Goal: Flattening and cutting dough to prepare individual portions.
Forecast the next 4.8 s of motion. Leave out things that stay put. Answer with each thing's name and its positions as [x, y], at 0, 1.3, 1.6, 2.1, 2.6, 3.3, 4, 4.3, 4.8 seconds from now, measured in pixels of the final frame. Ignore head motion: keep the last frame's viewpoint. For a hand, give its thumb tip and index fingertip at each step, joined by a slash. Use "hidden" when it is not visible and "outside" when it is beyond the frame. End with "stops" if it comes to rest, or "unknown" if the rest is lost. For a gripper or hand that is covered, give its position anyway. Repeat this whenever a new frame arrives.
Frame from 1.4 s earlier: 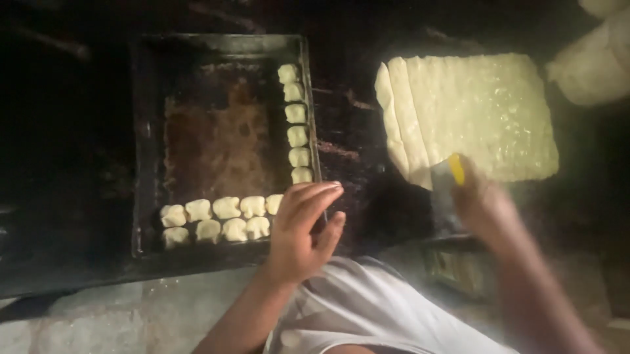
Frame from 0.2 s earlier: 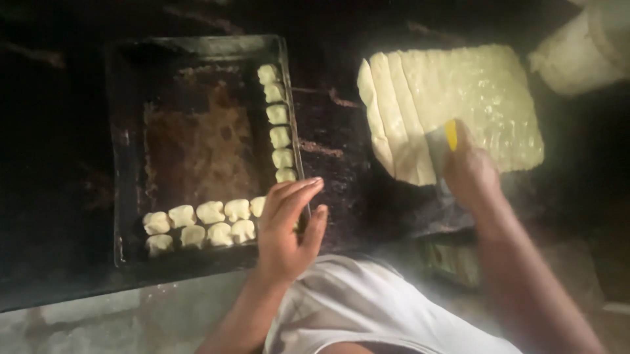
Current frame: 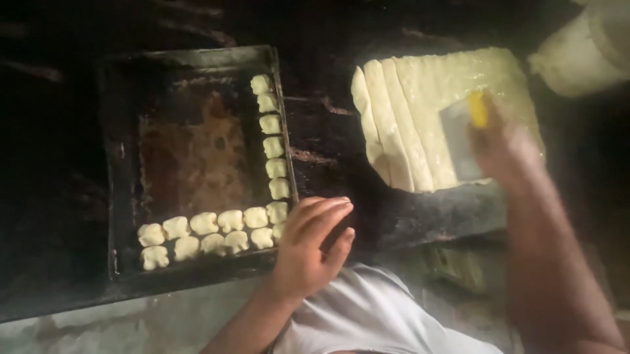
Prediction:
yellow-handled dough scraper: [465, 136] [483, 124] [463, 45] [441, 107] [488, 111] [461, 97] [503, 88] [474, 55] [492, 116]
left hand: [348, 225]/[345, 202] [360, 211]/[357, 193] [365, 208]/[359, 187] [354, 210]/[352, 194] [361, 207]/[359, 190] [364, 210]/[362, 192] [360, 207]/[358, 189] [363, 209]/[361, 189] [357, 202]/[356, 186]
right hand: [473, 129]/[480, 105] [477, 114]/[490, 82] [463, 39]/[485, 7] [452, 108]/[461, 84] [495, 102]/[511, 72] [472, 84]/[472, 59] [513, 77]/[532, 51] [489, 47]/[501, 22] [491, 110]/[495, 89]

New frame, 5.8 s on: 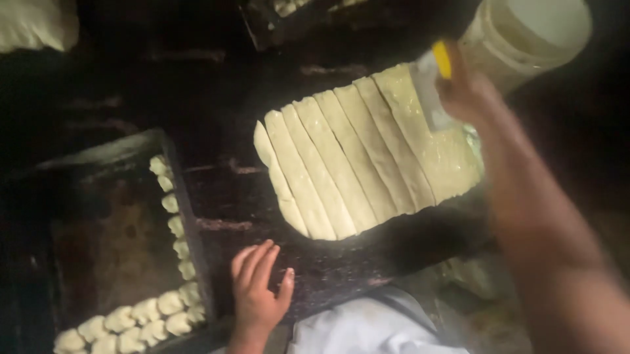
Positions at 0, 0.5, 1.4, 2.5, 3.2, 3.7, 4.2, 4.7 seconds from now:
yellow-handled dough scraper: [434, 87] [431, 93] [486, 202] [435, 84] [475, 210] [342, 151] stops
long dough strip: hidden hidden [398, 119] [398, 119] [398, 119] [406, 123] [495, 248] [424, 219]
left hand: [288, 269]/[275, 247] [294, 257]/[279, 239] [278, 258]/[266, 242] [280, 257]/[268, 247] [280, 260]/[269, 248] [351, 241]/[342, 227] [422, 197]/[442, 175] [382, 254]/[374, 238]
right hand: [444, 79]/[452, 38] [420, 81]/[414, 53] [489, 182]/[495, 152] [447, 87]/[444, 63] [472, 184]/[477, 167] [382, 67]/[378, 48] [601, 247]/[601, 211] [502, 226]/[509, 195]

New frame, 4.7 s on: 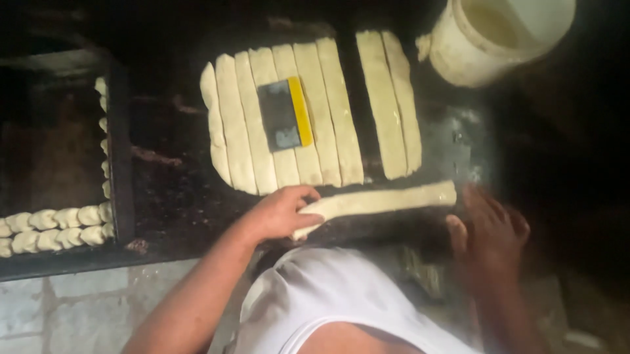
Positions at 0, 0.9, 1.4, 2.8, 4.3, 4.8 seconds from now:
yellow-handled dough scraper: [285, 114] [285, 114] [285, 114] [285, 114] [371, 185] [445, 168]
long dough strip: [376, 202] [387, 186] [380, 184] [325, 204] hidden hidden
left hand: [318, 225]/[317, 208] [320, 198]/[323, 193] [309, 196]/[311, 181] [203, 205]/[194, 199] [236, 202]/[230, 199] [236, 201]/[232, 195]
right hand: [446, 223]/[462, 192] [371, 208]/[381, 185] [326, 219]/[339, 193] [266, 219]/[251, 207] [345, 167]/[370, 138] [434, 151]/[445, 140]

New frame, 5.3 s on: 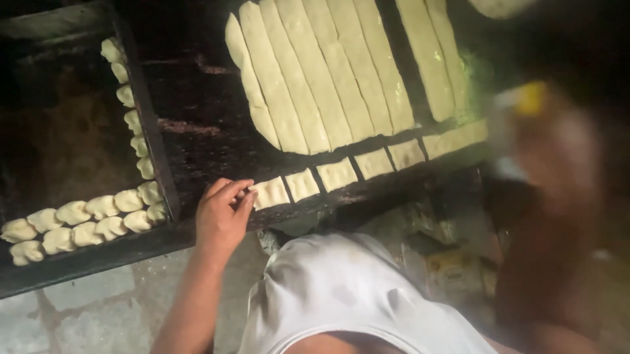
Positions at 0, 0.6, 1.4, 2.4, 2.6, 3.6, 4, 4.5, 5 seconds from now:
yellow-handled dough scraper: [517, 128] [537, 80] [359, 67] stops
small dough portion: [269, 194] [272, 197] [339, 192] [278, 195] [246, 185] [219, 202] [176, 164] [212, 165] [228, 181]
left hand: [254, 194]/[250, 182] [265, 203]/[257, 187] [331, 189]/[341, 177] [286, 186]/[293, 169] [268, 186]/[267, 168] [232, 197]/[230, 183] [206, 158]/[195, 142] [234, 156]/[224, 147] [251, 173]/[257, 167]
right hand: [523, 114]/[535, 100] [561, 48]/[579, 33] [345, 179]/[343, 168] [313, 186]/[307, 187] [303, 181]/[272, 186] [367, 42]/[383, 36] [254, 162]/[251, 157] [284, 184]/[279, 172] [274, 183]/[254, 170]

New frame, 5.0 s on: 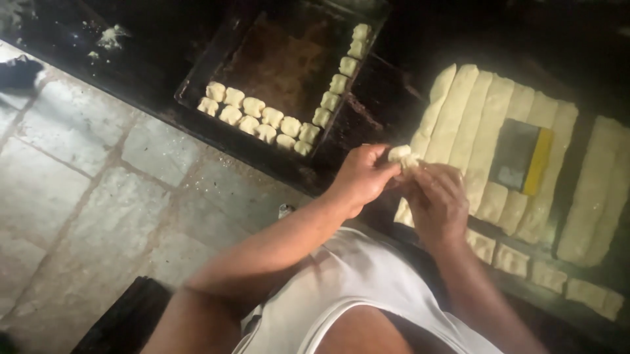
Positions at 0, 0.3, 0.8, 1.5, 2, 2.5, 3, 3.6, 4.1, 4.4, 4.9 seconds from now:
small dough portion: [402, 159] [407, 171] [374, 162] [259, 97] [298, 96] [320, 113] [315, 107] [306, 98] stops
small dough portion: [405, 213] [405, 213] [405, 213] [405, 213] [405, 213] [405, 213] [422, 216] [353, 139] [402, 171] [409, 178] [420, 180]
torn dough scrap: hidden [370, 146] [370, 146] [370, 146] [370, 146] [370, 146] [370, 146] [365, 179] hidden hidden hidden
left hand: [402, 166]/[406, 166] [408, 174]/[410, 174] [384, 167]/[380, 134] [284, 109]/[285, 92] [306, 112]/[314, 108] [329, 121]/[333, 118] [343, 126]/[344, 110] [359, 147]/[363, 134] [403, 174]/[408, 172] [414, 169]/[419, 164] [415, 190]/[408, 172]
right hand: [411, 187]/[413, 166] [411, 194]/[412, 187] [401, 181]/[402, 172] [400, 159]/[404, 159] [353, 106]/[351, 99] [476, 193]/[477, 189] [424, 212]/[431, 212] [381, 176]/[376, 167] [416, 175]/[419, 165] [415, 195]/[419, 182] [432, 179]/[431, 172]

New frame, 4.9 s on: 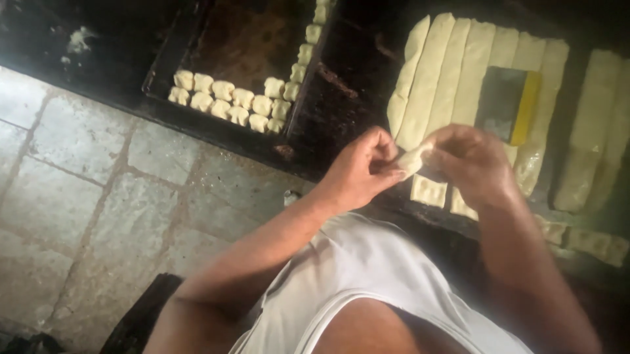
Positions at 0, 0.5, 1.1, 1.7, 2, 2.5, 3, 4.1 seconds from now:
small dough portion: [413, 159] [380, 145] [348, 136] [343, 129] [337, 118] [311, 100] [231, 72] [278, 82]
left hand: [406, 171]/[397, 153] [390, 150]/[399, 145] [369, 134]/[372, 127] [373, 140]/[380, 133] [366, 129]/[369, 118] [348, 113]/[341, 80] [265, 86]/[266, 70] [291, 100]/[309, 90]
right hand: [423, 157]/[422, 149] [394, 175]/[394, 163] [395, 181]/[395, 156] [379, 151]/[379, 143] [374, 156]/[377, 152] [385, 134]/[385, 125] [379, 131]/[389, 125] [331, 108]/[332, 100]

